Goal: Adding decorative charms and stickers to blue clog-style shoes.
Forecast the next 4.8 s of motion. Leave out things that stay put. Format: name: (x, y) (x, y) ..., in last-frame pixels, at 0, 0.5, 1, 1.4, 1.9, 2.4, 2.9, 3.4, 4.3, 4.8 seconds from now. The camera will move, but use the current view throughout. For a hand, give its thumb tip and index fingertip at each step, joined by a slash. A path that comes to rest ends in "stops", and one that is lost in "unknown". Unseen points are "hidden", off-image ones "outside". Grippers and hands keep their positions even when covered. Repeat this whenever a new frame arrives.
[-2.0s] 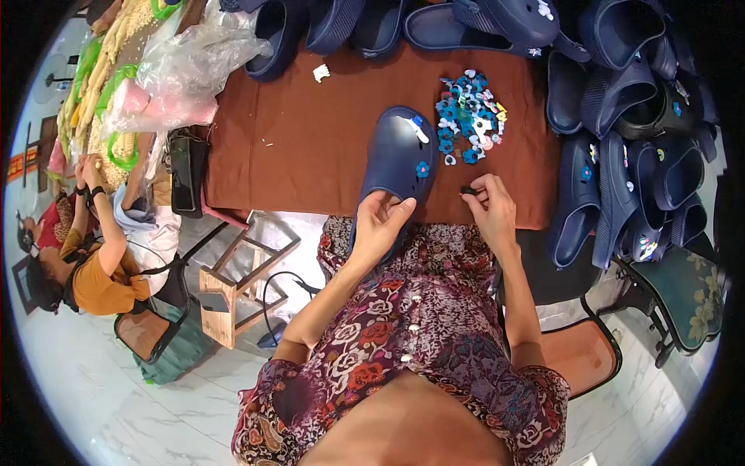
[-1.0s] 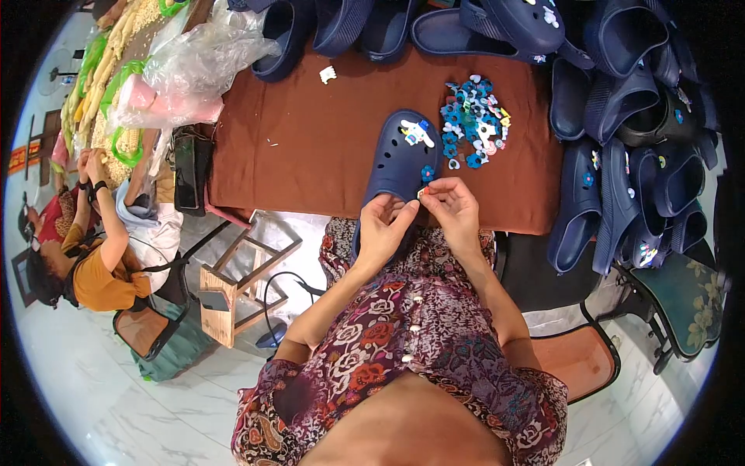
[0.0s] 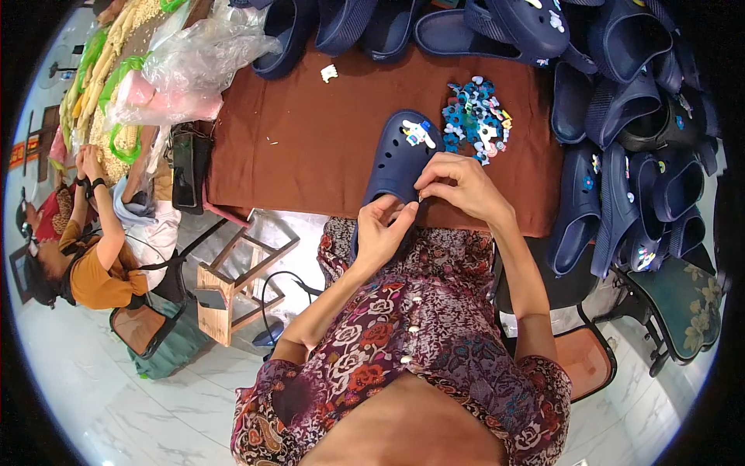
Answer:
blue flower charm: (474, 163) (474, 163) (474, 163) (474, 163) (474, 163) (450, 165) (446, 172) (447, 176) stops
left hand: (414, 206)/(411, 215) (414, 205)/(406, 220) (410, 201)/(408, 196) (369, 177)/(392, 172) (377, 175)/(392, 167) (398, 200)/(408, 181) (411, 191)/(425, 177) (414, 202)/(417, 174) (415, 207)/(418, 175) (419, 210)/(422, 177)
right hand: (427, 192)/(423, 188) (422, 196)/(427, 185) (421, 203)/(419, 190) (477, 174)/(485, 159) (480, 169)/(483, 158) (454, 169)/(455, 160) (448, 173)/(449, 163) (448, 176)/(457, 162) (447, 182)/(461, 131) (448, 183)/(458, 141)

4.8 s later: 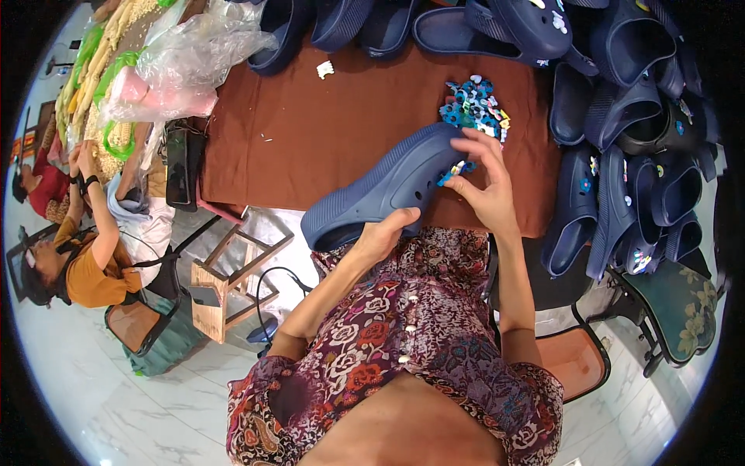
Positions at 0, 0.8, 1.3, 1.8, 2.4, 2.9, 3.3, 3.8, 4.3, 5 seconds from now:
blue flower charm: (445, 178) (443, 183) (440, 175) (441, 180) (439, 171) (426, 169) (404, 159) (412, 163) (414, 157) (399, 153)
round pink charm: hidden hidden hidden hidden hidden hidden hidden (492, 153) (496, 173) (394, 88)
left hand: (415, 210)/(418, 177) (419, 220)/(424, 189) (413, 210)/(418, 180) (423, 221)/(419, 196) (422, 216)/(419, 196) (399, 201)/(413, 181) (375, 183)/(387, 170) (375, 189)/(387, 177) (378, 182)/(389, 172) (366, 179)/(381, 169)
right hand: (444, 183)/(454, 140) (441, 185)/(458, 130) (446, 184)/(455, 159) (448, 182)/(449, 173) (443, 172)/(442, 170) (432, 171)/(436, 165) (494, 163)/(492, 153) (489, 155)/(495, 151) (494, 182)/(498, 181) (398, 88)/(401, 84)

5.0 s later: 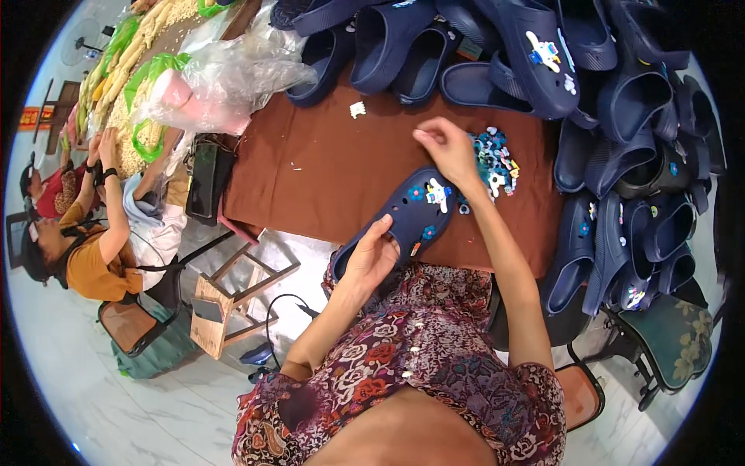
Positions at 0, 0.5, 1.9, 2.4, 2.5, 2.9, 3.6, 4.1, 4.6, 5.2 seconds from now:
navy clog with flower and cartoon charms: (398, 224) (401, 219) (410, 221) (408, 222) (409, 221) (410, 222) (409, 227) (413, 220) (424, 228) (404, 217)
small orange charm: (416, 248) (411, 245) hidden hidden hidden hidden hidden hidden (432, 256) (402, 248)
blue flower charm: (416, 193) (411, 190) (450, 206) hidden hidden hidden (468, 231) (447, 211) (450, 203) (408, 191)
round pink charm: (417, 134) (360, 133) stops
lollipop charm: hidden hidden (454, 209) (433, 220) (433, 220) (432, 225) (442, 236) (417, 215) (423, 209) (381, 203)
left hand: (385, 214)/(398, 207) (367, 209)/(392, 209) (422, 230)/(425, 218) (425, 228)/(422, 215) (426, 227)/(422, 213) (426, 230)/(424, 217) (439, 245)/(439, 228) (415, 218)/(414, 209) (416, 209)/(426, 207) (371, 207)/(385, 200)
right hand: (418, 134)/(421, 130) (453, 150)/(449, 141) (458, 215)/(460, 207) (444, 236)/(438, 225) (442, 236)/(437, 226) (439, 231)/(439, 221) (448, 240)/(449, 218) (480, 207)/(484, 198) (485, 216)/(488, 204) (495, 217)/(495, 211)

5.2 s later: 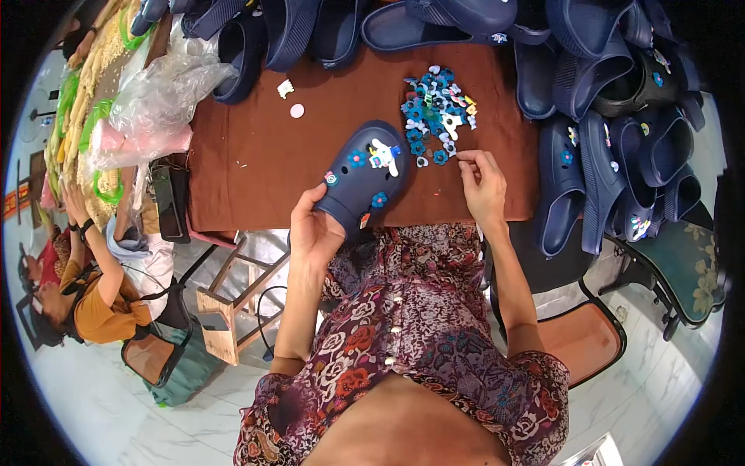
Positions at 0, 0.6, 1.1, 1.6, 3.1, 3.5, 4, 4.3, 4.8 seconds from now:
navy clog with flower and cartoon charms: (359, 186) (347, 189) (362, 192) (361, 196) (368, 200) (373, 199) (375, 201) (377, 205) (384, 189)
small orange charm: (364, 220) (356, 221) (380, 225) hidden hidden hidden hidden hidden (393, 222)
blue flower charm: (356, 158) (346, 162) (380, 164) (391, 166) (432, 184) (417, 174) (417, 178) (408, 170) (394, 157)
lollipop charm: (331, 178) (322, 183) (354, 182) (364, 183) (409, 203) (386, 190) (384, 187) (377, 182) (365, 174)
pale blue heart charm: (423, 162) (428, 164) (430, 173) (446, 166) (418, 196) (401, 183) (400, 182) (402, 186) (379, 166)
left hand: (320, 185)/(335, 174) (311, 189)/(330, 179) (343, 190)/(358, 180) (353, 192)/(366, 179) (403, 215)/(402, 193) (374, 196)/(385, 182) (371, 194)/(386, 180) unknown
right hand: (465, 163)/(463, 156) (424, 169)/(432, 161) (430, 179)/(435, 175) (443, 171)/(449, 162) (425, 195)/(423, 159) (411, 188)/(410, 153) (410, 196)/(411, 173) (408, 199)/(407, 178) (451, 162)/(454, 148)

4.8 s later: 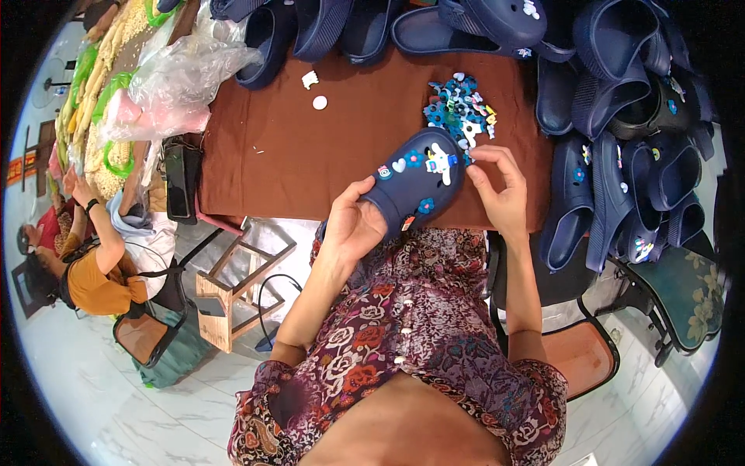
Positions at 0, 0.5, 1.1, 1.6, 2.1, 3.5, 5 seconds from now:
navy clog with flower and cartoon charms: (402, 189) (400, 188) (402, 189) (407, 180) (431, 138) (709, 196) hidden
small orange charm: (407, 223) (408, 222) (414, 224) (414, 215) (433, 188) hidden hidden
blue flower charm: (414, 158) (412, 159) (422, 158) (418, 147) (409, 109) hidden hidden
lollipop charm: (384, 172) (382, 173) (392, 172) (387, 163) (383, 136) hidden hidden
pale blue heart charm: (398, 165) (397, 166) (407, 166) (401, 153) (397, 124) hidden hidden
left hand: (367, 176)/(396, 171) (368, 178)/(396, 174) (379, 178)/(404, 172) (373, 170)/(398, 161) (369, 151)/(393, 132) (394, 170)/(397, 160) (257, 17)/outside
right hand: (469, 169)/(474, 155) (441, 185)/(459, 151) (451, 177)/(457, 154) (470, 159)/(472, 137) (394, 237)/(412, 195) (706, 212)/(690, 203) (433, 188)/(431, 178)

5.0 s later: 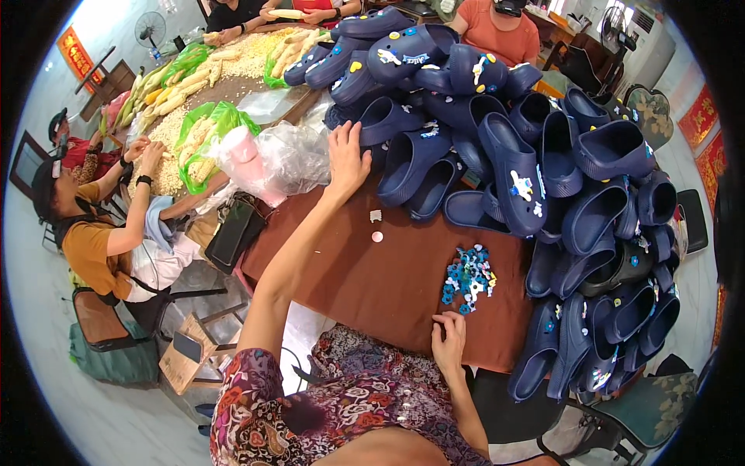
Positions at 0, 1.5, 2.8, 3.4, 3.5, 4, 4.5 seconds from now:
navy clog with small white charms: (380, 120) (399, 287) stops
left hand: (365, 150)/(359, 121) (371, 348)/(380, 335) (379, 236)/(382, 224) (360, 216)/(367, 210) (366, 216)/(373, 210) (399, 215)/(397, 203) (396, 214)/(394, 210)
right hand: (437, 326)/(438, 318) (435, 328)/(435, 320) (459, 313)/(473, 297) (446, 262)/(459, 241) (420, 232)/(434, 203) (418, 192)/(428, 171) (416, 199)/(426, 173)

